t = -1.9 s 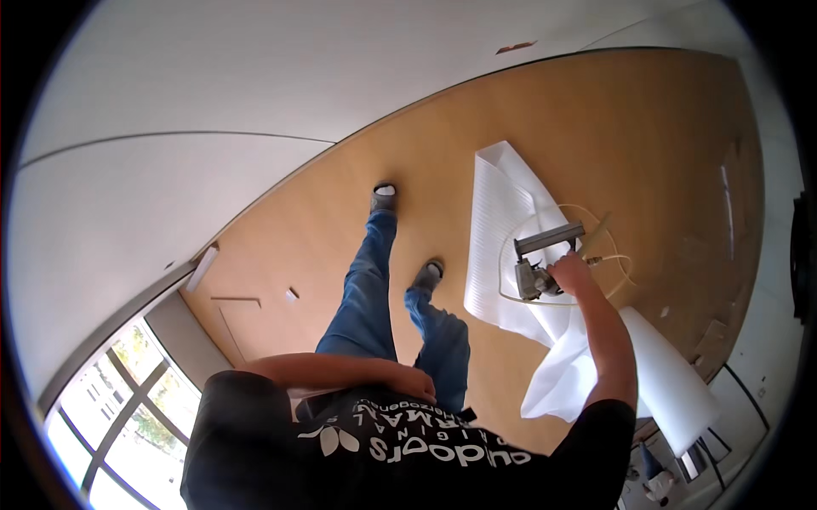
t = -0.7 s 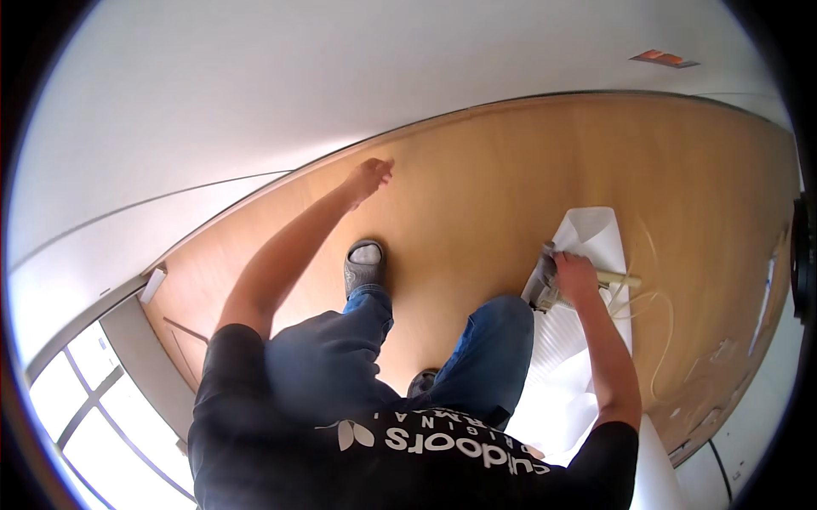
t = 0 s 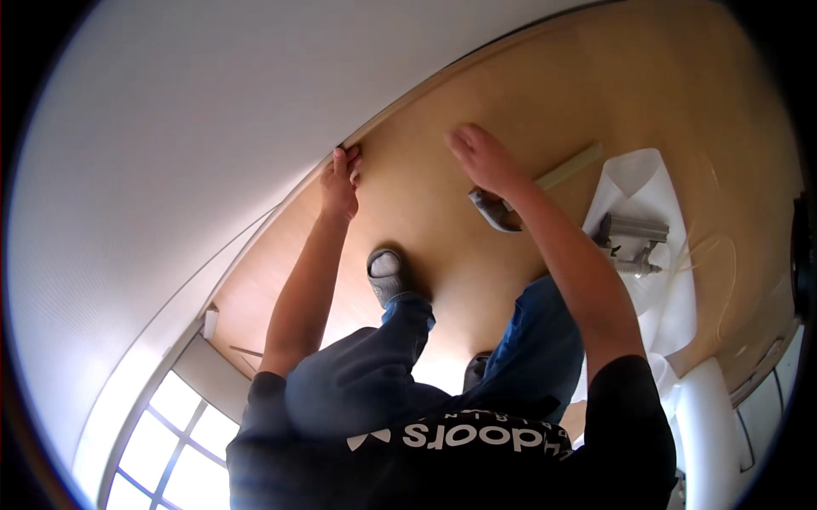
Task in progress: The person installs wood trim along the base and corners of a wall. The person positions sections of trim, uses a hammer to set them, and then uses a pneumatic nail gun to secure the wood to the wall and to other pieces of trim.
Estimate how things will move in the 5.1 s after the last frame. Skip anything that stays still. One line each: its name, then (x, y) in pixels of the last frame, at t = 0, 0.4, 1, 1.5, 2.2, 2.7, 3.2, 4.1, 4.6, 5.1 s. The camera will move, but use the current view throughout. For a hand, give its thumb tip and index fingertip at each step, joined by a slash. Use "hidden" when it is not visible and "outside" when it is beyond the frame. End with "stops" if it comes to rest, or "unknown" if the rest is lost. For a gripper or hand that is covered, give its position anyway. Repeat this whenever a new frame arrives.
silver pneumatic nail gun: (629, 245) (629, 245) (629, 245) (629, 245) (629, 245) (629, 245) (629, 245) (496, 97) (483, 84) (479, 78)
claw hammer with yellowish handle: (539, 186) (539, 186) (539, 186) (512, 147) (411, 72) (470, 167) (478, 186) stops
left hand: (337, 147)/(349, 147) (382, 149)/(389, 140) (392, 120)/(400, 115) (392, 115)/(396, 115) (400, 94)/(404, 87) (396, 108)/(400, 107) (394, 109)/(396, 107) (403, 107)/(403, 107) stops
right hand: (446, 139)/(456, 147) (405, 74)/(413, 91) (418, 88)/(428, 86) (500, 166)/(498, 148) (381, 88)/(383, 58) (451, 169)/(470, 149) (504, 186)/(512, 167) (521, 127)/(502, 98) (500, 101)/(480, 76) (498, 94)/(480, 75)

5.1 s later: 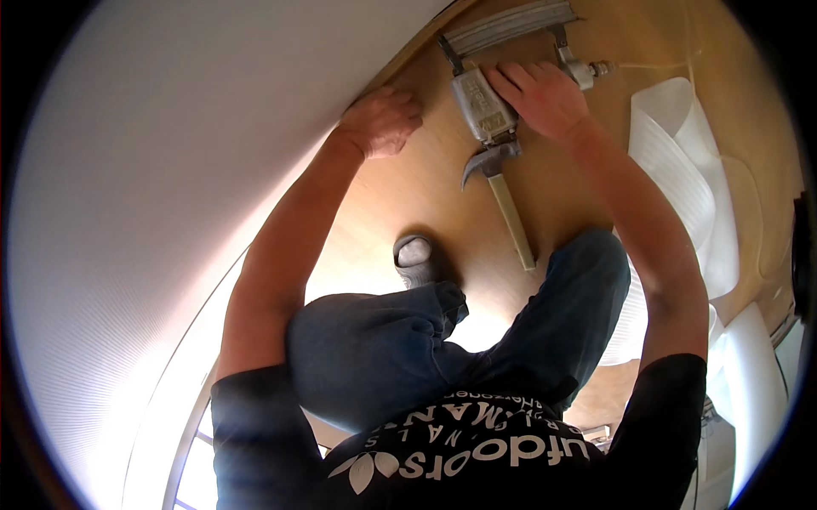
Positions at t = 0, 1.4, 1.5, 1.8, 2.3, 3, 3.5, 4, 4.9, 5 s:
silver pneumatic nail gun: (503, 76) (474, 106) (473, 106) (470, 105) (496, 125) (727, 364) (430, 385) (379, 233) (380, 207) (381, 207)
left hand: (403, 127)/(405, 123) (403, 129)/(413, 108) (404, 130)/(415, 107) (403, 125)/(414, 105) (398, 126)/(404, 117) (387, 241)/(389, 229) (256, 357)/(253, 345) (330, 168)/(352, 166) (327, 173)/(351, 174) (325, 177)/(348, 176)
right hand: (514, 90)/(487, 70) (493, 97)/(479, 87) (493, 97)/(479, 87) (491, 97)/(476, 87) (518, 111)/(498, 101) (746, 402)/(745, 382) (466, 381)/(421, 371) (403, 239)/(370, 224) (401, 212)/(375, 199) (402, 212)/(377, 199)

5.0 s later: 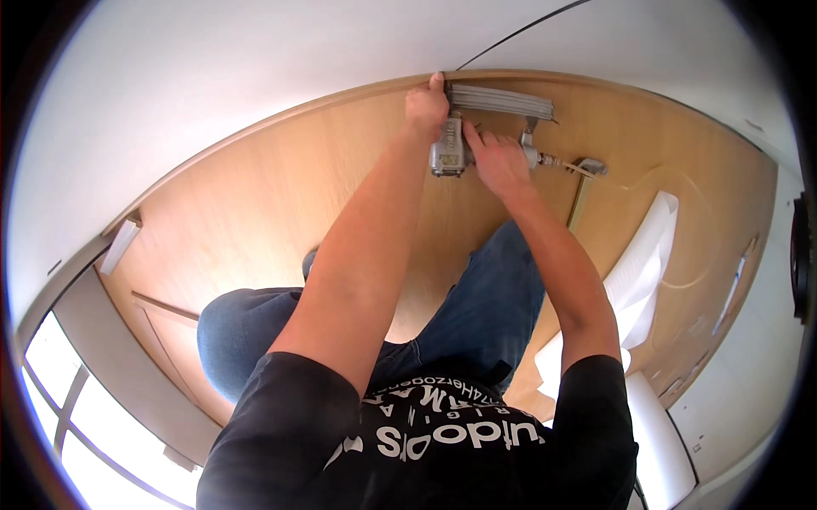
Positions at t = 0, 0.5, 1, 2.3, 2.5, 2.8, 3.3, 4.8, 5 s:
silver pneumatic nail gun: (476, 131) (480, 134) (482, 133) (464, 155) (461, 151) (461, 149) (460, 150) (441, 158) (440, 159)
left hand: (439, 72)/(437, 91) (447, 69)/(440, 91) (439, 72)/(440, 91) (436, 81)/(438, 101) (431, 80)/(428, 99) (430, 80)/(421, 98) (437, 82)/(412, 94) (284, 116)/(306, 131) (221, 175)/(235, 179)
right hand: (482, 149)/(467, 124) (479, 157)/(473, 125) (481, 150)/(469, 127) (464, 164)/(460, 146) (462, 162)/(458, 144) (463, 160)/(459, 141) (459, 157)/(456, 139) (445, 159)/(435, 144) (446, 148)/(432, 141)

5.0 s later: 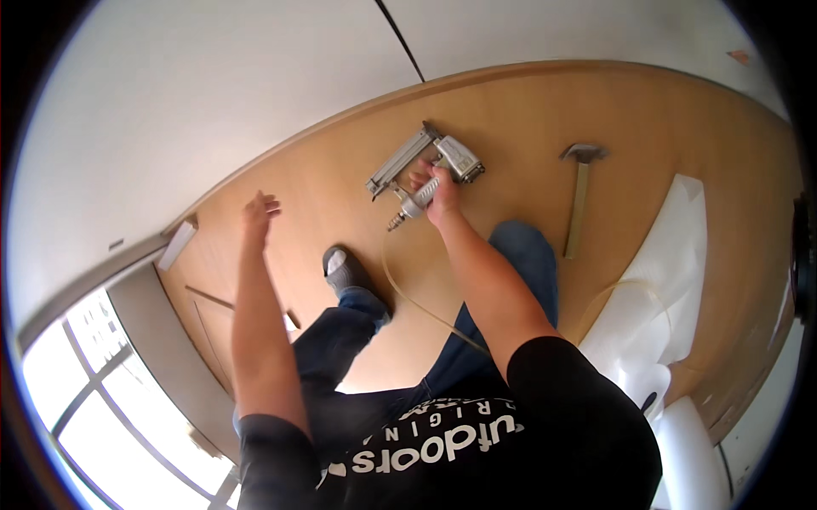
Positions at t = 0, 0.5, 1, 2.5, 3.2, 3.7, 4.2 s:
silver pneumatic nail gun: (425, 171) (418, 173) (418, 173) (316, 239) (279, 255) (233, 275) (233, 275)
claw hammer with yellowish handle: (580, 191) (578, 213) (575, 216) hidden hidden (183, 259) (119, 280)
silver patterned metal strips: (176, 245) (176, 245) (176, 245) (176, 245) (185, 274) (183, 287) (183, 287)
left hand: (261, 190)/(273, 197) (265, 435)/(266, 433) (406, 481)/(410, 480) (212, 269)/(204, 259) (205, 251)/(206, 249) (173, 229)/(184, 226) (172, 225)/(184, 222)
right hand: (435, 165)/(425, 161) (571, 165)/(583, 159) (567, 171)/(570, 170) (327, 249)/(326, 240) (296, 263)/(289, 254) (193, 260)/(188, 245) (120, 273)/(121, 271)

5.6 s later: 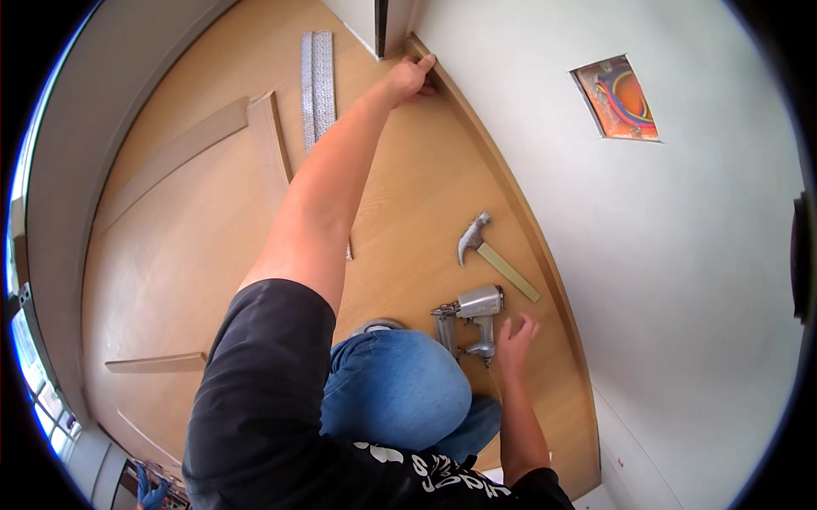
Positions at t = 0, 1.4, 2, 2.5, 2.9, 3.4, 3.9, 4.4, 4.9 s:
silver pneumatic nail gun: (468, 319) (427, 136) (428, 133) (425, 131) (432, 133) (426, 189) (451, 333) (442, 306) (442, 299)
claw hammer with yellowish handle: (494, 258) (494, 258) (494, 258) (494, 258) (494, 258) (494, 258) (474, 238) (348, 300) (348, 300)
left hand: (434, 55)/(425, 65) (435, 59)/(440, 93) (439, 59)/(443, 89) (428, 57)/(435, 87) (436, 59)/(444, 91) (436, 60)/(444, 91) (472, 203)/(458, 193) (469, 257)/(462, 266) (469, 252)/(455, 260)
right hand: (507, 320)/(524, 311) (409, 165)/(427, 129) (410, 163)/(431, 129) (412, 156)/(427, 123) (407, 165)/(432, 127) (416, 227)/(439, 178) (427, 356)/(456, 328) (432, 322)/(447, 301) (433, 313)/(445, 297)

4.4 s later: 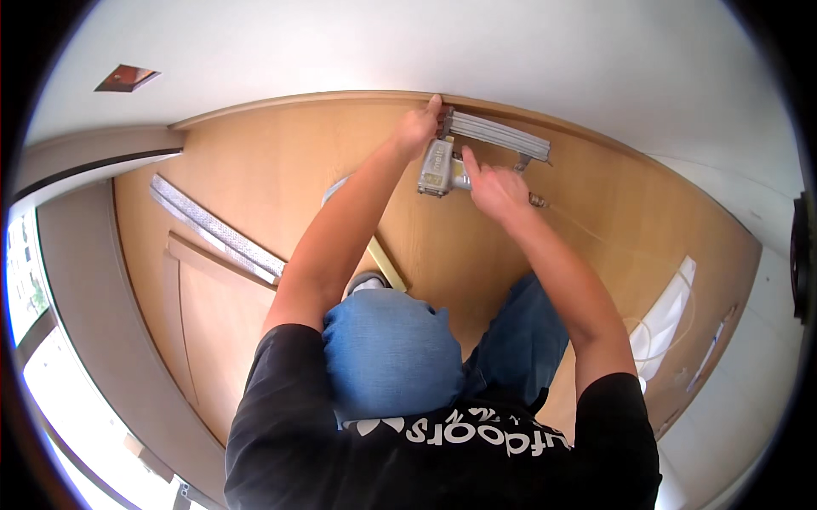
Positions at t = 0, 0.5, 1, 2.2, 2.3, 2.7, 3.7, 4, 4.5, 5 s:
silver pneumatic nail gun: (470, 157) (467, 156) (461, 153) (491, 224) (491, 224) (491, 230) (486, 224) (486, 226) (484, 223) (503, 209)
left hand: (439, 97)/(452, 115) (439, 98)/(445, 120) (427, 96)/(440, 113) (428, 107)/(414, 118) (429, 106)/(415, 116) (426, 109)/(410, 121) (416, 114)/(404, 119) (419, 121)/(408, 121) (417, 133)/(410, 118) (267, 251)/(245, 248)
right hand: (483, 182)/(472, 151) (479, 176)/(471, 153) (476, 175)/(461, 143) (483, 253)/(490, 211) (483, 254)/(490, 211) (484, 260)/(493, 216) (473, 254)/(484, 213) (477, 257)/(486, 215) (481, 256)/(487, 214) (487, 242)/(495, 202)

